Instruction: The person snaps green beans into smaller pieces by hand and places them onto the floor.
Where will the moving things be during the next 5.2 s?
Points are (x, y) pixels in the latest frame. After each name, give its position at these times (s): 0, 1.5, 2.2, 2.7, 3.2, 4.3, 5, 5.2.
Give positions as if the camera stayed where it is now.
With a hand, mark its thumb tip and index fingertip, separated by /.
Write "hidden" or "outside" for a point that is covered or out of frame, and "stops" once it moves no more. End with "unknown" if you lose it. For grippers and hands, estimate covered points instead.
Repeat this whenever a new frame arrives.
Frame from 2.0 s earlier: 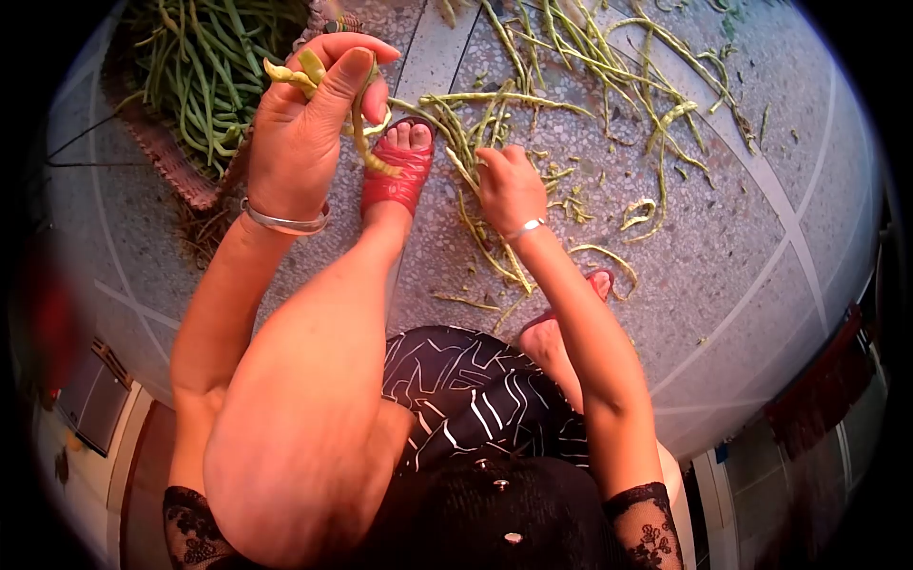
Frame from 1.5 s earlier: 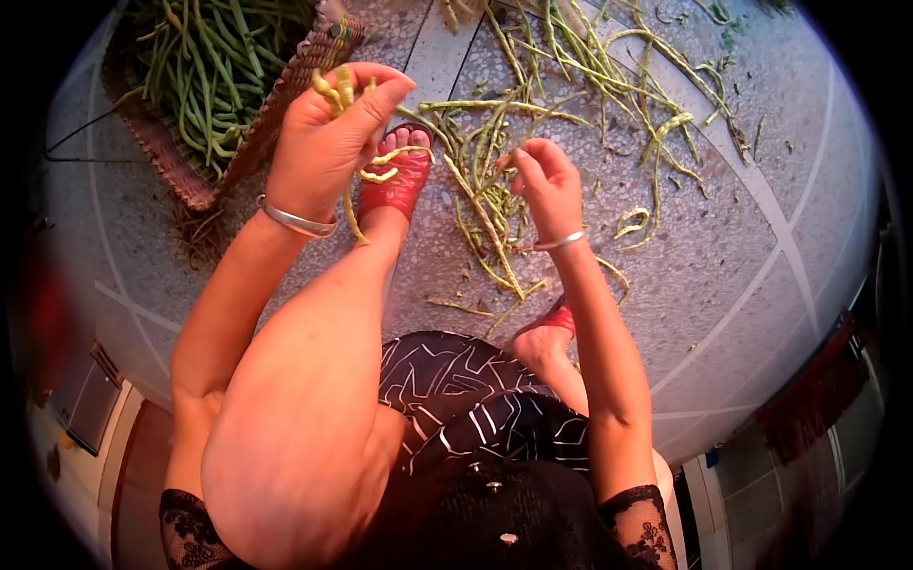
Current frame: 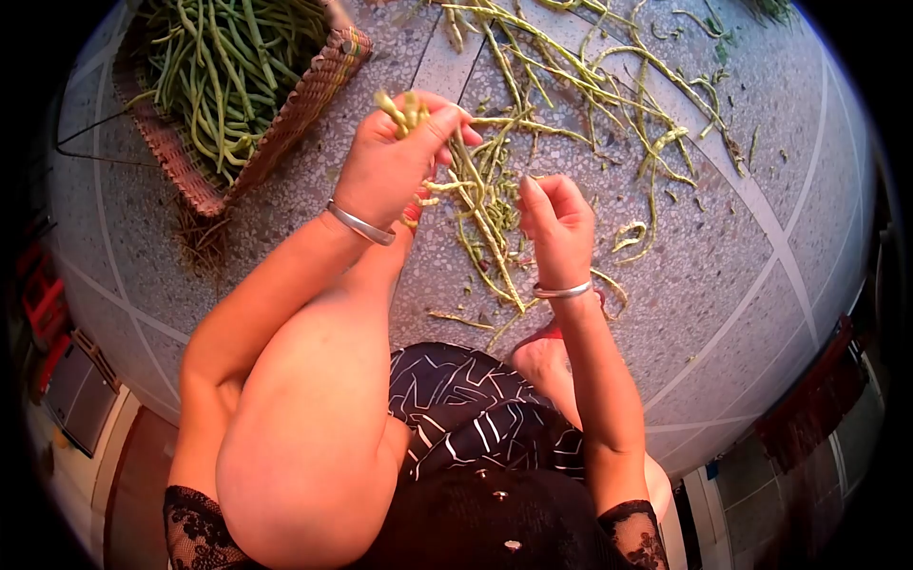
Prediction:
bunch of pale green beans: (425, 160) (408, 199) (357, 145) (364, 168) (438, 147) (406, 159) (426, 167) (431, 169)
long yellow-green bean: (525, 124) (525, 124) (525, 124) (489, 114) (433, 101) (402, 131) (377, 141) (377, 145)
left hand: (452, 115)/(464, 120) (449, 212)/(467, 204) (386, 104)/(390, 107) (388, 111)/(389, 113) (474, 104)/(478, 95) (403, 80)/(422, 82) (432, 80)/(467, 77) (448, 101)/(473, 101)
right hand: (527, 180)/(527, 197) (484, 228)/(481, 217) (527, 213)/(530, 210) (501, 127)/(498, 124) (496, 162)/(503, 153) (566, 178)/(567, 177) (455, 177)/(460, 167) (448, 182)/(458, 162)

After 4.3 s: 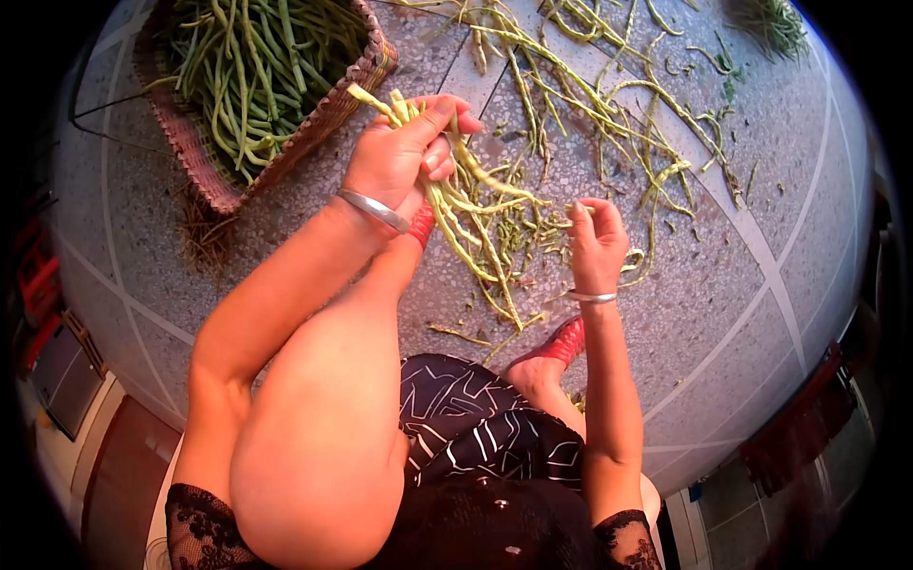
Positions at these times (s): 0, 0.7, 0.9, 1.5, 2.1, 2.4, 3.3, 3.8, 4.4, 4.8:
bunch of pale green beans: (432, 178) (452, 188) (456, 190) (584, 262) (605, 440) (589, 425) hidden hidden hidden hidden
long yellow-green bean: (478, 171) (485, 190) (485, 193) hidden hidden hidden hidden hidden hidden hidden
short thick pale bean: (668, 174) (668, 174) (668, 174) (668, 174) (668, 174) (668, 174) (668, 174) (668, 161) (686, 529) outside
left hand: (443, 104)/(459, 108) (474, 110)/(503, 109) (484, 131)/(505, 131) (530, 192)/(525, 177) (539, 229)/(531, 222) (582, 276)/(564, 250) (579, 524)/(617, 481) (578, 524)/(623, 473) outside outside
right hand: (577, 207)/(578, 206) (483, 203)/(488, 193) (476, 207)/(485, 188) (593, 306)/(599, 291) (608, 448)/(613, 448) (584, 447)/(591, 443) (697, 249)/(696, 242) (663, 178)/(666, 177) outside outside

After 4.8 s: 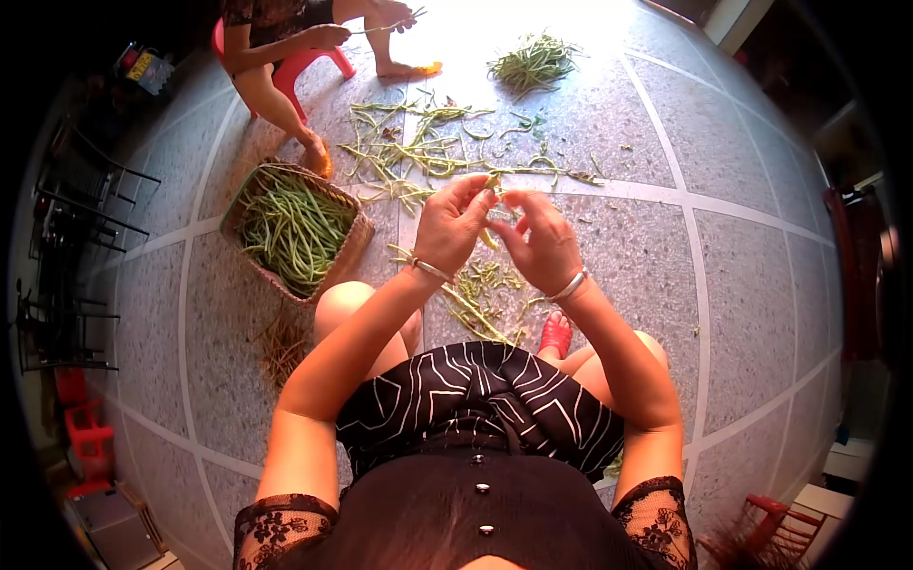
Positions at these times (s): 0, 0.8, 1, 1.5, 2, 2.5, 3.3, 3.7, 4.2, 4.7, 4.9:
short thick pale bean: (491, 207) (515, 197) (519, 195) (457, 168) (488, 180) (671, 365) (656, 422) hidden hidden hidden hidden
handful of long green beans: (446, 196) (446, 196) (446, 196) (446, 196) (446, 196) (446, 196) (446, 196) (446, 196) (437, 188) (448, 223) (432, 209)
left hand: (489, 193)/(492, 179) (506, 209)/(511, 200) (512, 198)/(517, 190) (403, 135)/(418, 127) (442, 148)/(456, 143) (485, 178)/(487, 176) (514, 270)/(513, 260) (485, 306)/(486, 286) (431, 257)/(433, 235) (418, 219)/(421, 206) (413, 217)/(416, 205)
right hand: (501, 223)/(509, 198) (520, 203)/(525, 203) (524, 191)/(515, 194) (572, 192)/(571, 205) (538, 198)/(529, 192) (685, 374)/(682, 376) (662, 423)/(663, 419) (640, 288)/(638, 285) (466, 200)/(466, 198) (469, 243)/(476, 242) (444, 224)/(447, 223)

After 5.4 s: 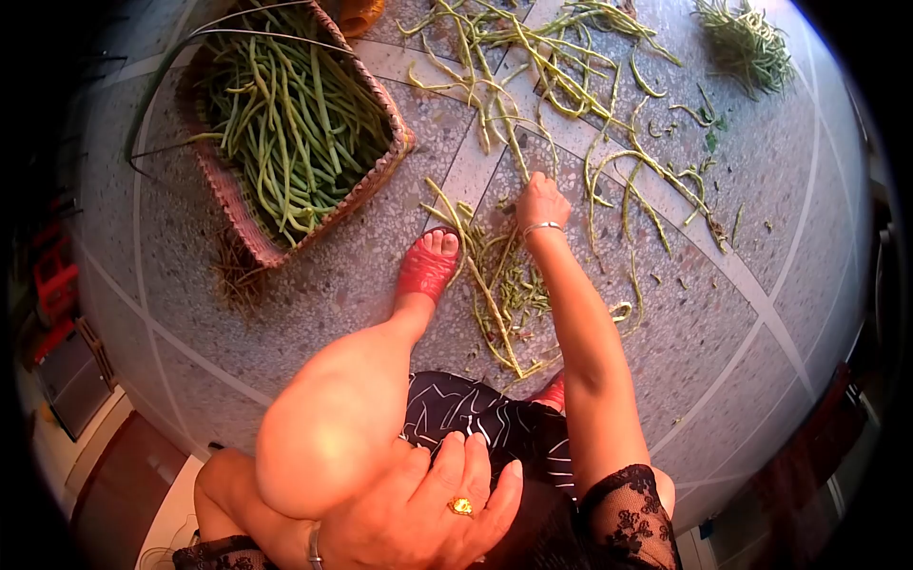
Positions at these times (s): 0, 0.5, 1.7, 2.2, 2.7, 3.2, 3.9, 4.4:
handful of long green beans: (519, 160) (538, 211) (546, 254) stops
straight slender green bean: hidden hidden outside outside outside (653, 543) (645, 532) (669, 530)
left hand: (481, 518)/(513, 470) (474, 553)/(509, 536) outside outside/(651, 568) outside outside (636, 564)/(635, 546) (619, 563)/(625, 544)
right hand: (531, 192)/(536, 186) (556, 255)/(547, 254) outside outside (668, 487)/(686, 476) (660, 549)/(658, 536) (729, 519)/(722, 505) (742, 511)/(738, 503)

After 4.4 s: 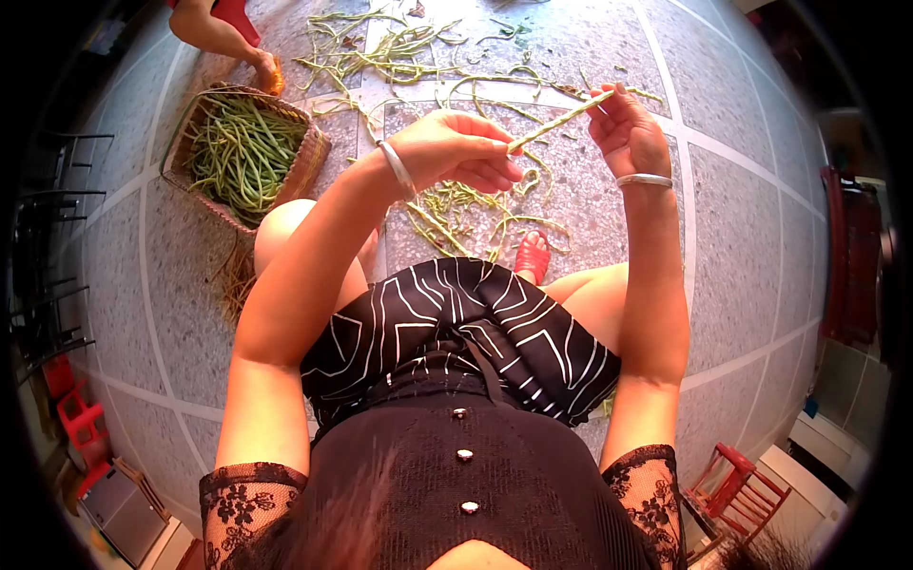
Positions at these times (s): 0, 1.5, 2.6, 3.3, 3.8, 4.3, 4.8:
straight slender green bean: (549, 125) (623, 364) hidden hidden hidden hidden hidden
long curved green bean: hidden hidden (449, 81) (454, 88) (450, 106) (419, 110) (419, 110)
bent pale green bean: hidden hidden (437, 48) (437, 48) (437, 48) (437, 48) (419, 81)
left hand: (503, 143)/(516, 153) (471, 149)/(473, 152) (383, 176)/(389, 179) (381, 146)/(389, 151) stops
right hand: (622, 90)/(607, 89) (642, 370)/(641, 364) (538, 120)/(539, 118) (472, 99)/(476, 98) (460, 117)/(468, 122) (449, 118)/(458, 124) (431, 107)/(437, 107)

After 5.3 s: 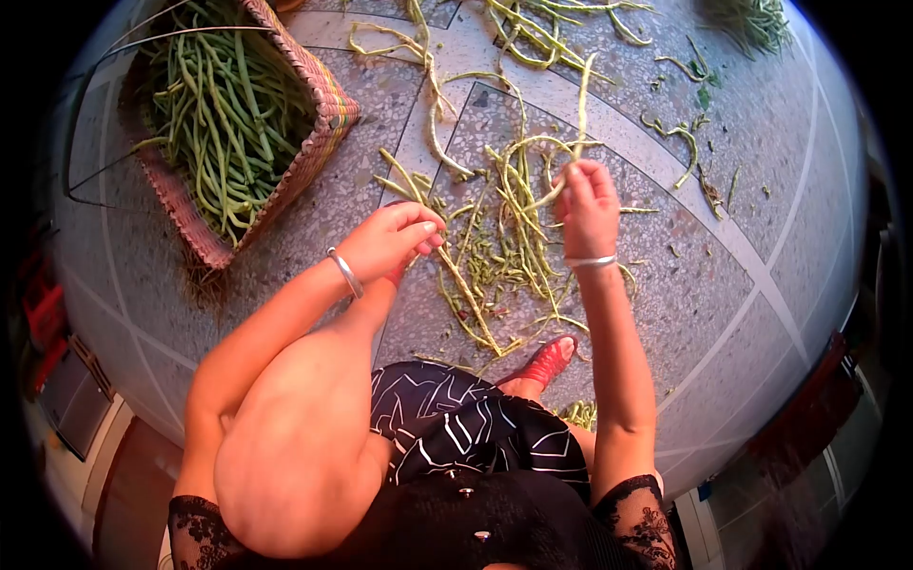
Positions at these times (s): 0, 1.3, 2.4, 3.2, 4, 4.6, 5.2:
bent pale green bean: (579, 142) (390, 224) (427, 265) (399, 314) (396, 291) (507, 255) (441, 303)
short yellow-green bean: (395, 187) (395, 187) (395, 187) (395, 187) (395, 187) (396, 190) (427, 218)
left hand: (432, 227)/(442, 230) (414, 192)/(427, 182) (424, 252)/(438, 265) (418, 293)/(417, 304) (421, 259)/(428, 275) (379, 192)/(387, 175) (381, 223)/(392, 214)
right hand: (573, 167)/(568, 168) (458, 237)/(455, 231) (483, 191)/(472, 198) (438, 301)/(432, 287) (434, 271)/(431, 258) (540, 240)/(529, 239) (464, 268)/(457, 243)

